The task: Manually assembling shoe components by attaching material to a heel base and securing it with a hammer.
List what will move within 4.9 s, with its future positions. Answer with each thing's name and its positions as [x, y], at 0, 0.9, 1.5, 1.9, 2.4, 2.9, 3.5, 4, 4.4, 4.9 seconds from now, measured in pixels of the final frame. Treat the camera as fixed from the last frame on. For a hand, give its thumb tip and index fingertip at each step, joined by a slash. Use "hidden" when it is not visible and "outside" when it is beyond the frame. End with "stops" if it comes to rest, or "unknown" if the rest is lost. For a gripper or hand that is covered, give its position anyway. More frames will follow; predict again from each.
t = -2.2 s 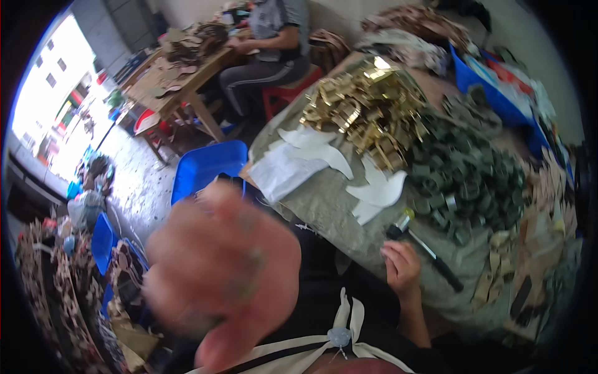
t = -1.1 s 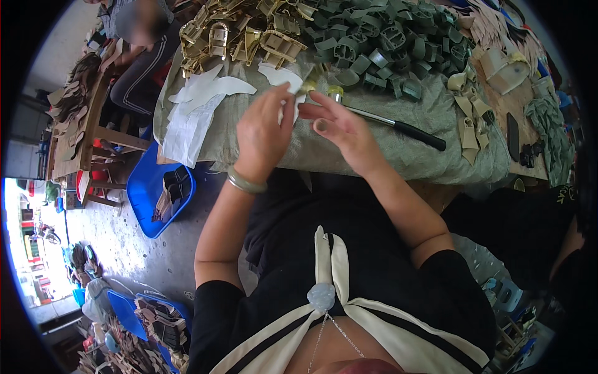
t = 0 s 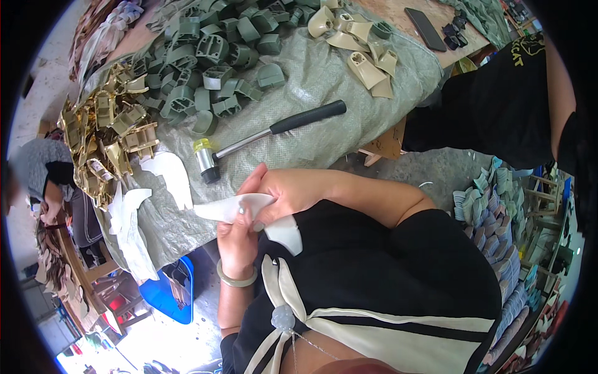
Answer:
curved white-backed gold wrapping piece: [249, 207] [246, 204] [252, 200] [247, 194] [244, 199] [182, 235] [204, 260] [159, 262] [129, 247] [130, 243]
beige plastic heel base: [382, 56] [382, 56] [381, 47] [408, 31] [336, 26] [250, 113] [219, 236] [173, 138] [118, 197] [101, 215]
beige plastic heel base: hidden [388, 65] [385, 59] [407, 51] [336, 54] hidden hidden hidden hidden hidden
left hand: [241, 213]/[244, 174] [220, 205]/[225, 180] [229, 200]/[238, 177] [224, 195]/[232, 173] [229, 200]/[237, 176] [198, 238]/[185, 179] [201, 255]/[210, 235] [146, 267]/[145, 239] [123, 256]/[113, 228] [128, 260]/[118, 235]
right hand: [258, 225]/[254, 222] [395, 76]/[385, 56] [378, 52]/[382, 35] [424, 33]/[415, 28] [360, 27]/[349, 13] [291, 76]/[256, 71] [242, 224]/[211, 210] [198, 133]/[187, 110] [134, 182]/[116, 158] [108, 210]/[101, 189]

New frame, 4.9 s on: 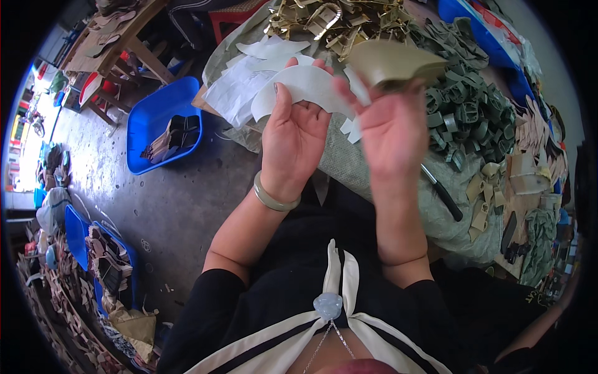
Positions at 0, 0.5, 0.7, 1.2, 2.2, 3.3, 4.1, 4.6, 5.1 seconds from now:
curved white-backed gold wrapping piece: [306, 85] [302, 92] [288, 98] [284, 103] [285, 100] [297, 116] [367, 163] [380, 160] [384, 161]
beige plastic heel base: [394, 64] [350, 86] [331, 91] [326, 97] [327, 102] [328, 142] [349, 121] [360, 137] [361, 147]
left hand: [274, 85]/[295, 63] [279, 88]/[307, 68] [289, 96]/[312, 77] [289, 99]/[313, 85] [286, 101]/[311, 84] [293, 136]/[325, 122] [333, 114]/[349, 113] [351, 134]/[361, 126] [355, 144]/[362, 136]
right hand: [412, 80]/[404, 58] [358, 102]/[382, 74] [332, 105]/[351, 87] [328, 105]/[341, 90] [324, 108]/[337, 97] [341, 154]/[349, 152] [393, 162]/[395, 132] [382, 155]/[389, 147] [380, 157]/[385, 150]

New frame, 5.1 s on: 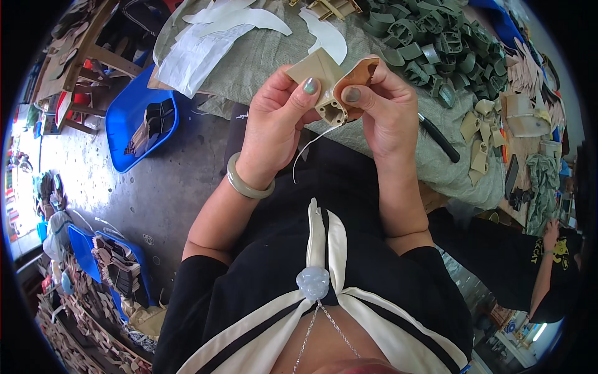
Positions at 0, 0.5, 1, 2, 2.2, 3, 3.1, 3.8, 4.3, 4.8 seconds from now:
curved white-backed gold wrapping piece: [349, 95] [352, 103] [352, 110] [351, 129] [338, 125] [329, 148] [327, 158] [329, 141] [312, 79] [275, 89]
beige plastic heel base: [320, 84] [328, 93] [333, 103] [328, 116] [326, 115] [325, 144] [324, 154] [335, 139] [314, 82] [285, 89]
left hand: [309, 81]/[319, 72] [319, 95]/[323, 84] [325, 108]/[329, 98] [314, 109]/[323, 105] [314, 108]/[323, 106] [312, 116]/[332, 122] [317, 129]/[337, 134] [317, 110]/[332, 112] [264, 93]/[278, 65] [284, 96]/[285, 60]
right hand: [343, 91]/[348, 82] [353, 90]/[362, 83] [355, 89]/[360, 81] [336, 112]/[329, 95] [333, 127]/[336, 110] [335, 119]/[335, 116] [334, 130]/[330, 118] [330, 102]/[339, 105] [315, 113]/[325, 104] [319, 140]/[320, 126]

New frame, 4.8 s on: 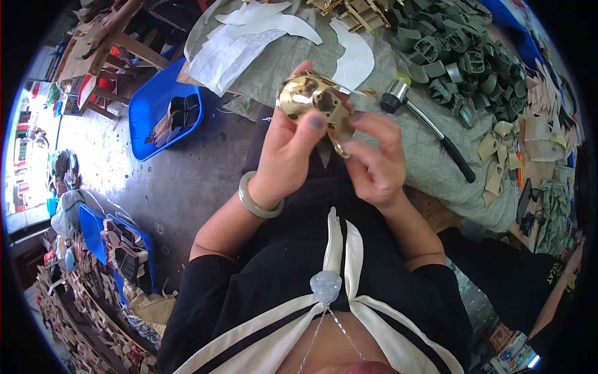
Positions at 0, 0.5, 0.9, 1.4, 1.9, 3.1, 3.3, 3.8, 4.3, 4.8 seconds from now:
curved white-backed gold wrapping piece: [306, 98] [339, 106] [324, 88] [331, 125] [297, 84] [314, 95] [314, 99] [317, 106] [321, 112] [318, 115]
beige plastic heel base: [316, 99] [355, 100] [334, 79] [337, 101] [319, 51] [325, 78] [324, 82] [325, 86] [327, 94] [328, 103]
left hand: [314, 106]/[316, 70] [356, 150]/[326, 89] [318, 122]/[293, 76] [312, 143]/[310, 135] [306, 103]/[283, 55] [309, 83]/[302, 76] [309, 85]/[302, 76] [306, 78]/[301, 77] [306, 76]/[308, 81] [307, 78]/[322, 77]
right hand: [343, 150]/[345, 137] [380, 106]/[354, 97] [355, 85]/[338, 69] [358, 93]/[339, 76] [340, 44]/[334, 46] [337, 67]/[327, 71] [336, 71]/[326, 74] [338, 76]/[331, 78] [342, 86]/[336, 87] [331, 108]/[335, 99]

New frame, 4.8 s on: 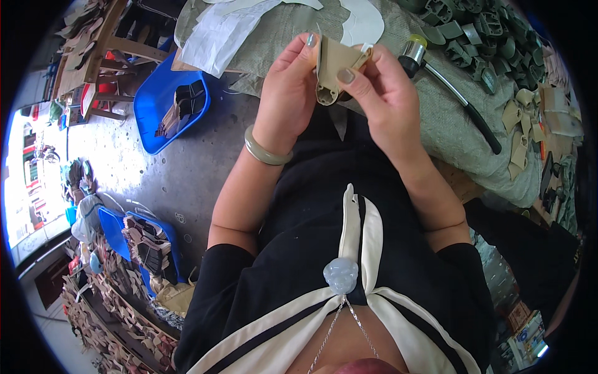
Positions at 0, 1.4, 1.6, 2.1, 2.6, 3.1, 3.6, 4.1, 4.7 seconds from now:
curved white-backed gold wrapping piece: [327, 82] [351, 90] [364, 97] [370, 106] [372, 91] [373, 86] [373, 78] [374, 72] [370, 57]
beige plastic heel base: [336, 68] [353, 77] [364, 87] [369, 100] [373, 83] [374, 78] [374, 70] [378, 64] [372, 49]
left hand: [309, 44]/[326, 41] [319, 59]/[332, 54] [334, 72]/[342, 69] [359, 73]/[351, 80] [363, 70]/[373, 67] [361, 44]/[384, 52] [356, 53]/[381, 65] [362, 38]/[385, 45] [351, 34]/[382, 37]
right hand: [341, 74]/[345, 64] [364, 81]/[362, 64] [375, 89]/[366, 69] [378, 100]/[368, 86] [383, 86]/[375, 69] [387, 71]/[374, 62] [390, 63]/[375, 57] [391, 60]/[377, 46] [369, 71]/[368, 37]

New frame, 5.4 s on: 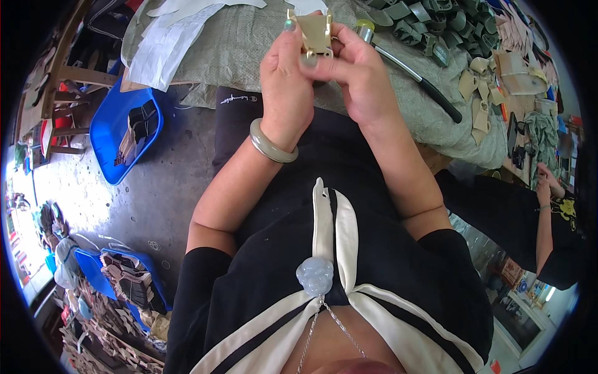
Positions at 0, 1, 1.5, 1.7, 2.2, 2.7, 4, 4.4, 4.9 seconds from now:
curved white-backed gold wrapping piece: [313, 42] [349, 40] [318, 68] [339, 29] [311, 61] [326, 69] [344, 109] [376, 163] [373, 119]
beige plastic heel base: [314, 36] [351, 34] [326, 46] [341, 24] [311, 56] [326, 64] [340, 110] [371, 160] [373, 119]
left hand: [292, 28]/[321, 17] [324, 36]/[322, 14] [300, 26]/[313, 13] [320, 36]/[308, 6] [272, 24]/[328, 29] [311, 45]/[327, 32] [333, 106]/[350, 118] [358, 159]/[368, 185] [369, 121]/[377, 113]
right hand: [312, 57]/[308, 30] [376, 31]/[351, 18] [351, 49]/[335, 26] [350, 50]/[347, 21] [388, 34]/[367, 20] [340, 36]/[323, 29] [365, 114]/[338, 66] [387, 204]/[339, 125] [385, 185]/[351, 30]

